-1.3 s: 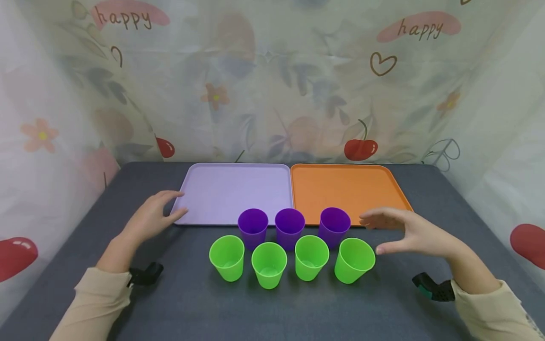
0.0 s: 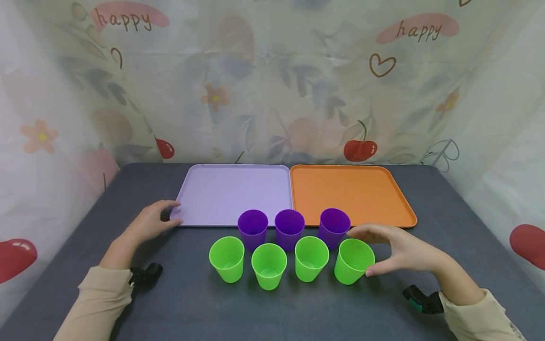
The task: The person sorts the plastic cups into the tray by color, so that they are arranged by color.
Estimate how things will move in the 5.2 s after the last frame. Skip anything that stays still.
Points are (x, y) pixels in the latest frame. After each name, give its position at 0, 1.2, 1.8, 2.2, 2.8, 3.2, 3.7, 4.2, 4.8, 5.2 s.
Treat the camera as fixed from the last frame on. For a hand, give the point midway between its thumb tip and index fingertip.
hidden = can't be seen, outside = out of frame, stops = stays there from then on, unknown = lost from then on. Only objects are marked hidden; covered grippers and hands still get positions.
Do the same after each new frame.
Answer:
green plastic cup: (353, 261) (363, 243) (351, 222) (333, 205) (304, 185) (284, 180) (261, 178) (239, 184) (217, 189) (207, 190)
right hand: (354, 248) (365, 234) (354, 214) (335, 196) (304, 176) (285, 171) (261, 169) (238, 175) (218, 180) (208, 181)

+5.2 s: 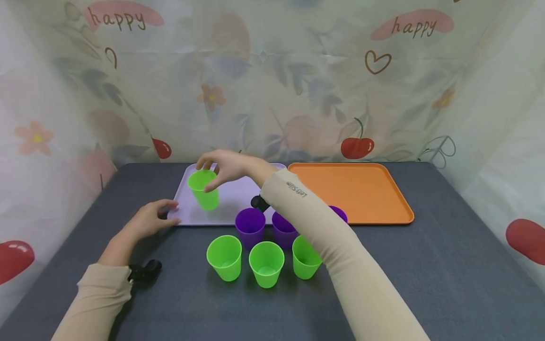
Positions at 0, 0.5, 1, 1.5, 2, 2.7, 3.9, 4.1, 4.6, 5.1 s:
green plastic cup: (204, 189) (195, 193) (193, 199) stops
right hand: (204, 180) (195, 184) (193, 188) (195, 192) (196, 181) (234, 181) (306, 234) (307, 239) (305, 245) (304, 246)

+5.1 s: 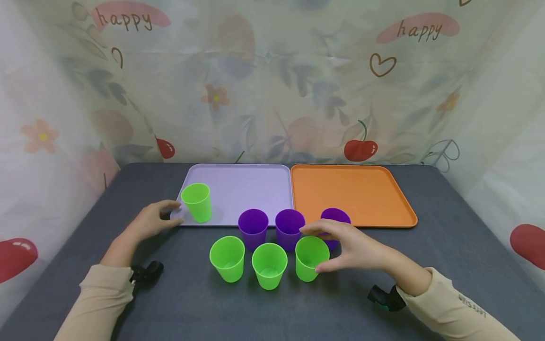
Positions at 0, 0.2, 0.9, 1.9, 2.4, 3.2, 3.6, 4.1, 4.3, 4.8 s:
green plastic cup: (311, 259) (311, 259) (313, 253) (316, 237) (313, 221) (305, 209) (301, 201) (291, 192) (287, 190) (278, 184)
right hand: (307, 248) (307, 247) (309, 242) (314, 226) (312, 210) (304, 196) (298, 189) (287, 181) (283, 178) (275, 173)

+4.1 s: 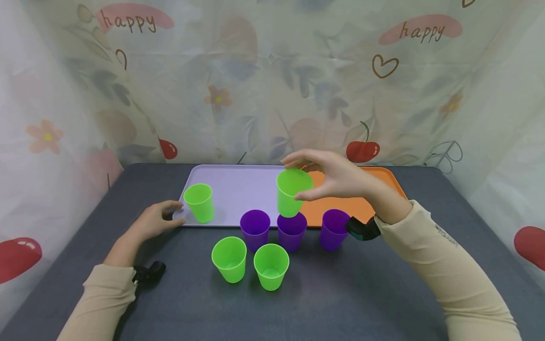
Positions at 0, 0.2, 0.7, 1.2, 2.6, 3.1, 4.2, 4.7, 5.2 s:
green plastic cup: (293, 192) (289, 190) (280, 185) (272, 182) (251, 184) (242, 190) (231, 197) stops
right hand: (289, 181) (285, 178) (277, 174) (268, 171) (246, 174) (236, 180) (226, 187) stops

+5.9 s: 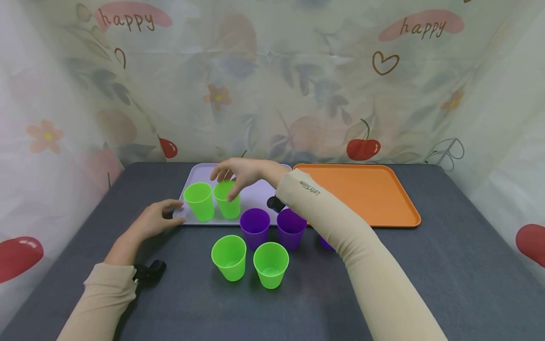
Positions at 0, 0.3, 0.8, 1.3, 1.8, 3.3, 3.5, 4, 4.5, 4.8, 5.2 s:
right hand: (222, 190) (221, 190) (221, 177) (233, 176) (252, 202) (268, 253) (268, 254) (267, 256) (267, 256) (267, 254) (269, 245)

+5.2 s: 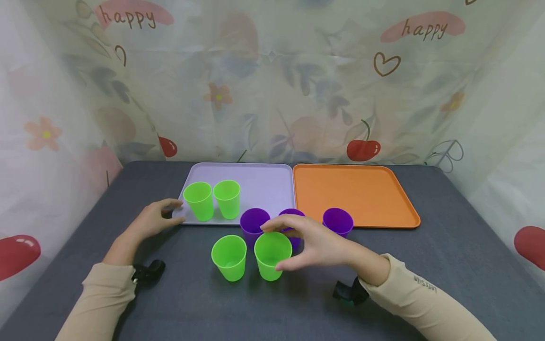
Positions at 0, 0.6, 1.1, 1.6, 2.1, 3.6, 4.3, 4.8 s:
green plastic cup: (272, 256) (274, 242) (275, 233) (275, 220) (275, 210) (268, 181) (261, 185) (258, 187)
right hand: (270, 245) (271, 232) (273, 221) (274, 207) (273, 197) (265, 168) (257, 174) (254, 177)

